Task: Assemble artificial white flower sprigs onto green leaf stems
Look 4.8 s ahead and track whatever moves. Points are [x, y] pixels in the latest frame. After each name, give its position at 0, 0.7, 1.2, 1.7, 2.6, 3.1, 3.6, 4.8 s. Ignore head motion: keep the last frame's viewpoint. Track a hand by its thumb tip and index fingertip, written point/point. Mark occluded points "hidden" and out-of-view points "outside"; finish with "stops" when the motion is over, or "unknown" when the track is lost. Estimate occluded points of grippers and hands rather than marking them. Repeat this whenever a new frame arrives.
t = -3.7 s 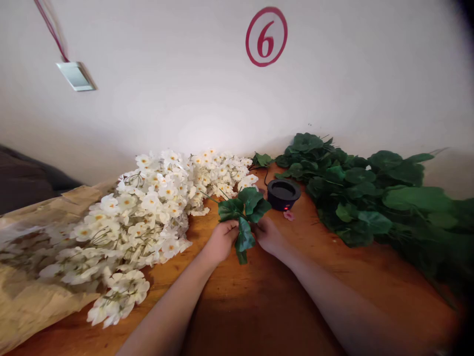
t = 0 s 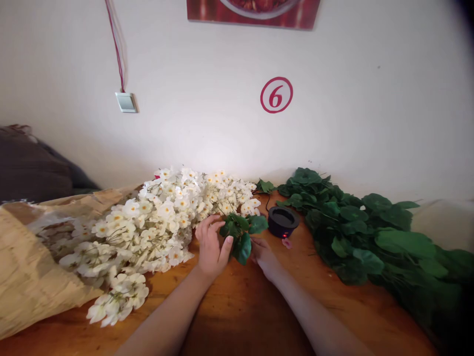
green artificial leaf stem: [241, 233] [240, 233] [238, 236] [240, 234] [238, 247] stops

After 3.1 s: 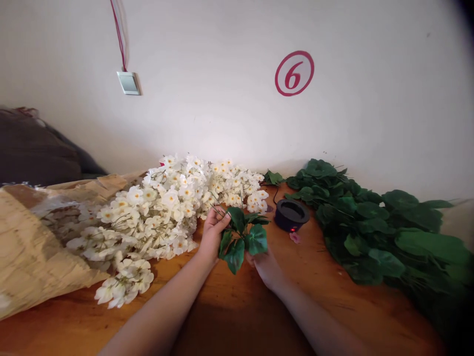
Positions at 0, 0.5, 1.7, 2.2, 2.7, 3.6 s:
left hand: [232, 217]/[225, 216] [243, 229]/[235, 224] [235, 226]/[229, 225] [242, 228]/[233, 225] [241, 222]/[241, 222] [254, 237]/[247, 228]

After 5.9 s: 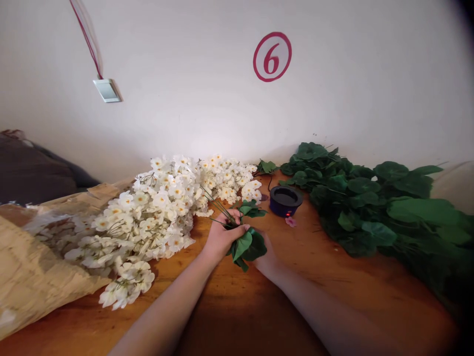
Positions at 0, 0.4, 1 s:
green artificial leaf stem: [244, 233] [245, 233] [232, 224]
left hand: [249, 227]/[242, 218] [244, 225]/[241, 224] [229, 215]/[225, 214]

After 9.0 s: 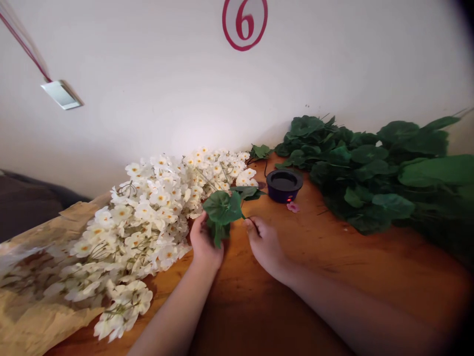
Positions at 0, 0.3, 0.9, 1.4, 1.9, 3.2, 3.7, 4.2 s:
green artificial leaf stem: [225, 208] [240, 199] [241, 199] [235, 199] [234, 204] [230, 213] [231, 218] [233, 223]
right hand: [247, 221]/[246, 232] [250, 216]/[249, 228] [247, 218]/[247, 227] [241, 222]/[245, 230] [238, 226]/[242, 232] [236, 235]/[238, 245] [239, 240]/[234, 241] [242, 244]/[231, 234]

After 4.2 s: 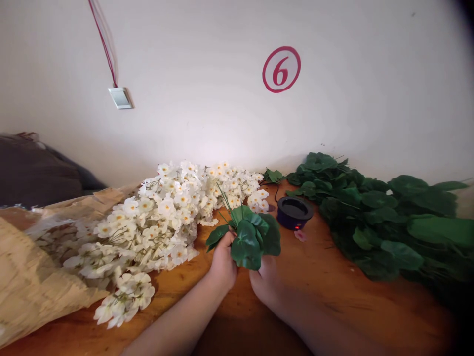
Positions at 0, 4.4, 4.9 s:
green artificial leaf stem: [245, 235] hidden [248, 255]

